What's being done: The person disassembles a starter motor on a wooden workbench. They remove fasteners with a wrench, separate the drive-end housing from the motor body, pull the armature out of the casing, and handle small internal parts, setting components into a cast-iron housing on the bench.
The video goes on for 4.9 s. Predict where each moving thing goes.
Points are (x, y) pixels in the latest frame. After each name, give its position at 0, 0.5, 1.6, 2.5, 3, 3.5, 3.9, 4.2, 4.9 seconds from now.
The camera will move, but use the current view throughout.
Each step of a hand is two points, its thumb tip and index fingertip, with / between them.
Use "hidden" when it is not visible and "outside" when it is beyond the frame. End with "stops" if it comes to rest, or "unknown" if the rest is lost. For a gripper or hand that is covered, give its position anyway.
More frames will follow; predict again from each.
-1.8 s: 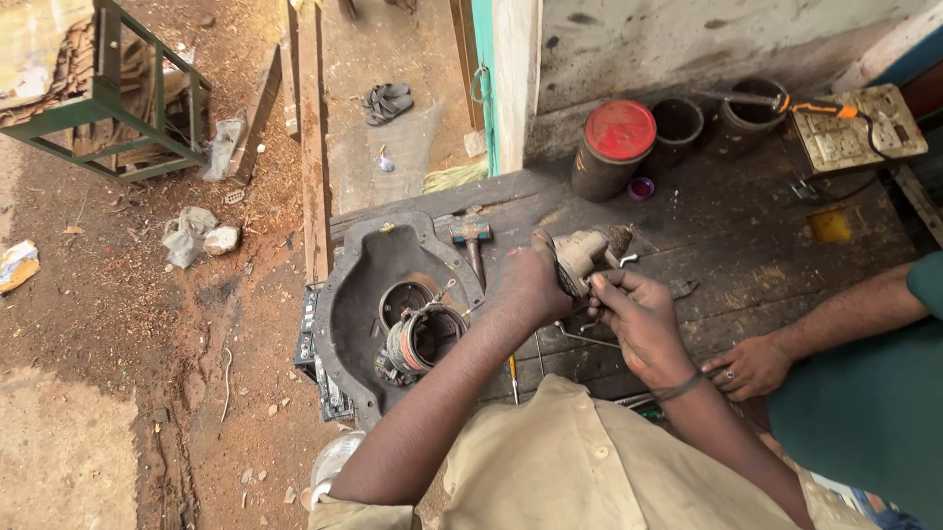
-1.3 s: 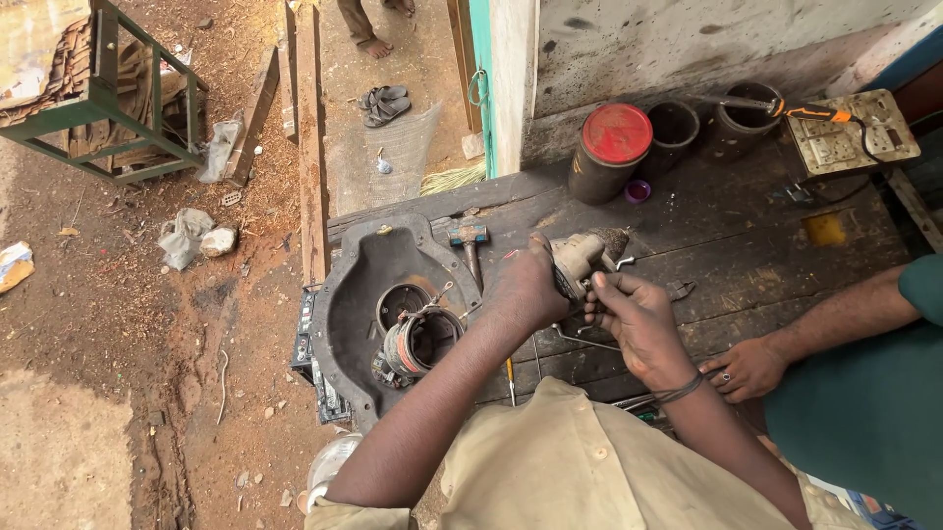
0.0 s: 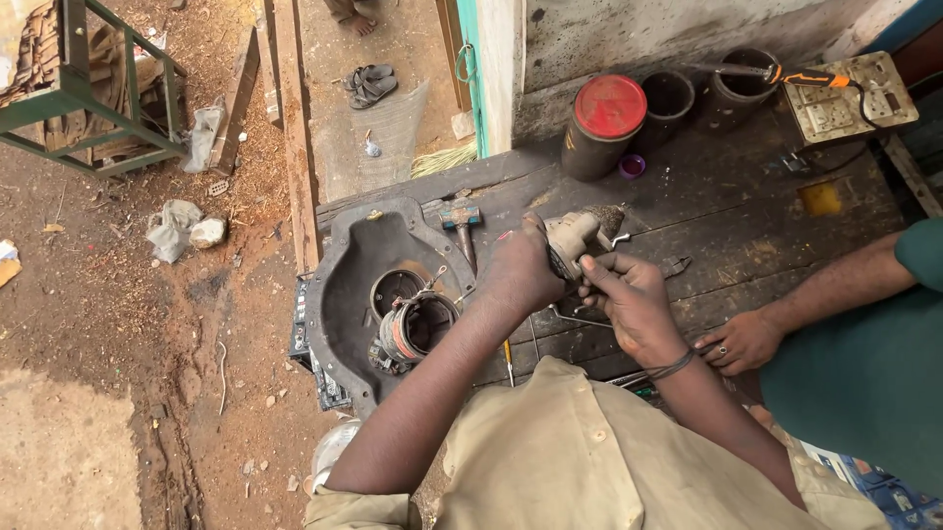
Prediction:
starter motor drive-end housing with armature: (576, 234) (578, 234) (576, 234) (572, 234) (611, 234) (578, 250) (563, 248) (557, 248) (542, 264)
black cylindrical solenoid: (556, 262) (557, 263) (555, 262) (550, 262) (559, 269) (568, 276) (550, 277) (527, 288) (324, 309)
small metal screw: hidden (584, 264) (581, 264) (508, 249) (453, 238) hidden hidden hidden hidden
left hand: (568, 288)/(530, 229) (567, 288)/(530, 228) (572, 286)/(534, 232) (569, 284)/(531, 234) (578, 257)/(563, 230) (577, 283)/(545, 228) (555, 297)/(526, 252) (537, 311)/(517, 270) (348, 299)/(316, 301)
right hand: (590, 262)/(588, 273) (597, 264)/(589, 266) (594, 263)/(585, 264) (593, 258)/(589, 261) (474, 245)/(473, 219) (572, 212)/(562, 217) (574, 206)/(566, 222) (575, 205)/(565, 223) (566, 211)/(556, 225)

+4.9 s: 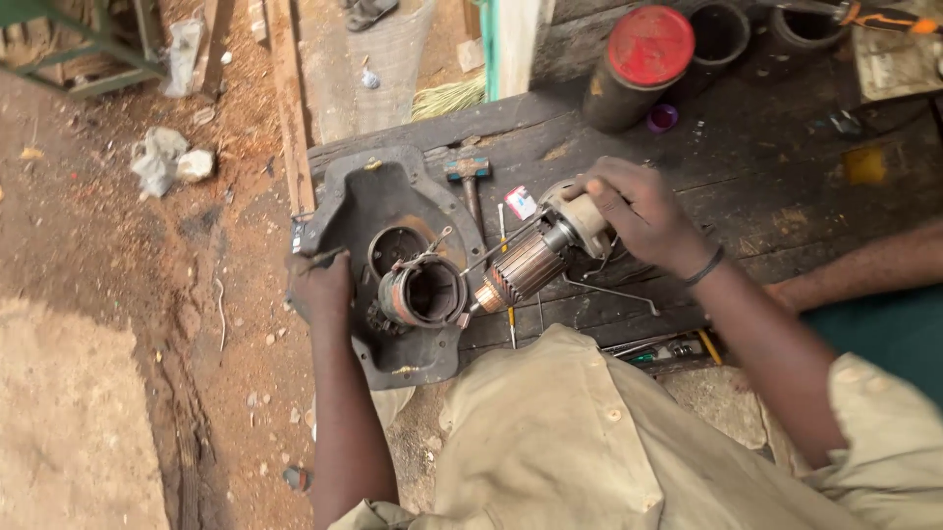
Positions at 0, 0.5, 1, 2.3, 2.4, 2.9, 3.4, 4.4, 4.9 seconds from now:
starter motor drive-end housing with armature: (560, 236) (556, 234) (559, 226) (585, 225) (584, 224) (587, 220) (600, 216) (590, 214) (609, 238)
black cylindrical solenoid: (318, 265) (333, 270) (358, 271) stops
left hand: (343, 254)/(308, 257) (352, 266)/(323, 258) (501, 282)/(461, 251) (557, 288)/(507, 242) (556, 287)/(508, 240) (561, 287)/(514, 241) (561, 295)/(518, 255) (557, 299)/(521, 247) (577, 318)/(545, 253)
right hand: (592, 177)/(578, 190) (581, 202)/(560, 192) (546, 263)/(565, 203) (602, 302)/(636, 269) (596, 302)/(632, 269) (602, 290)/(631, 255) (634, 276)/(653, 238) (609, 280)/(646, 226) (630, 306)/(661, 250)

